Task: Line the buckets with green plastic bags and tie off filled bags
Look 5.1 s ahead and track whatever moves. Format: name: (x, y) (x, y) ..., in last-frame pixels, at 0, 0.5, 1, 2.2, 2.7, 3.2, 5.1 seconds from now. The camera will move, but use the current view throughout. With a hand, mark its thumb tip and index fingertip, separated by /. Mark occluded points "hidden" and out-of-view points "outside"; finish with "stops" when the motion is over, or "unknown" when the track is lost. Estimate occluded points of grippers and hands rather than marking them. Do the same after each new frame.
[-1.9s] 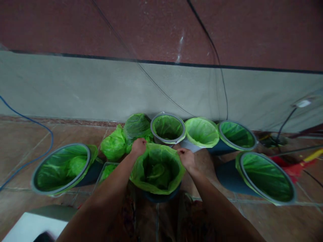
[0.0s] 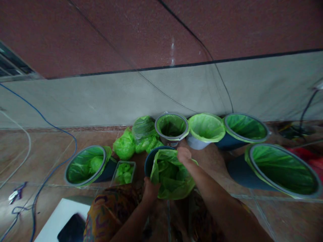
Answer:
green drawstring bag with contents: (172, 175) (168, 165) (164, 163) (169, 168) (169, 163) (165, 164) (161, 169)
left hand: (157, 186)/(153, 181) (143, 159)/(145, 159) (134, 145)/(135, 145) (167, 164)/(168, 163) (151, 152)/(153, 154) (125, 153)/(127, 153) unknown
right hand: (178, 154)/(176, 153) (183, 143)/(179, 142) (188, 150)/(186, 149) (169, 163)/(170, 163) (185, 154)/(185, 156) (201, 150)/(198, 150) (168, 166)/(165, 158)

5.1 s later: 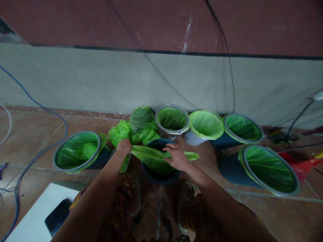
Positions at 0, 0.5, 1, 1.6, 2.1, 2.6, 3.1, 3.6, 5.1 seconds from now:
right hand: (167, 159)/(164, 150) (164, 157)/(162, 152) (163, 156)/(161, 157) (166, 154)/(162, 153) (165, 152)/(162, 153) (162, 166)/(160, 167) (164, 166)/(163, 168) (169, 145)/(172, 146) (192, 124)/(193, 130)

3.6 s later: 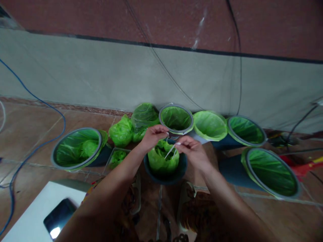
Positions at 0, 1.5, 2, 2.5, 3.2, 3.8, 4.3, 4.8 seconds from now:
green drawstring bag with contents: (164, 159) (170, 165) (170, 166) (168, 162) (167, 163) (169, 163) (169, 161) (168, 158)
left hand: (170, 135)/(168, 131) (181, 148)/(181, 153) (190, 161)/(187, 168) (184, 146)/(182, 150) (172, 150)/(180, 153) (179, 144)/(181, 143) (175, 142)/(174, 146) (175, 135)/(168, 141)
right hand: (177, 146)/(180, 147) (203, 125)/(203, 131) (202, 124)/(199, 132) (185, 143)/(188, 143) (191, 142)/(190, 143) (180, 146)/(176, 143) (186, 139)/(184, 142) unknown

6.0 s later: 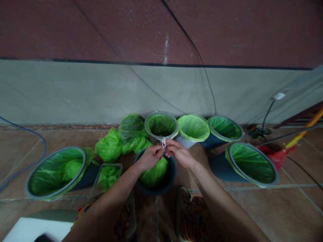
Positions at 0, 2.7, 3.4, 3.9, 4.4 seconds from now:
left hand: (167, 150)/(165, 158) (157, 152)/(158, 156) (158, 169)/(157, 165) (157, 147)/(159, 151) (157, 164)/(164, 152)
right hand: (167, 149)/(161, 145) (163, 153)/(163, 152) (161, 159)/(160, 154) (155, 164)/(154, 156) (157, 151)/(157, 156)

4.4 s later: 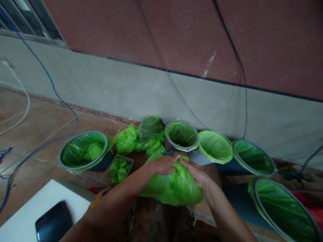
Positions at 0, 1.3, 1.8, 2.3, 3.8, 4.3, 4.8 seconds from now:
green drawstring bag with contents: (173, 182) (181, 170) (175, 152) (132, 129) (128, 130) stops
right hand: (179, 159)/(176, 163) (187, 155)/(184, 160) (185, 143)/(177, 146) (141, 132)/(144, 132) (128, 169)/(127, 169) (128, 172)/(124, 170) (128, 135)/(129, 135)

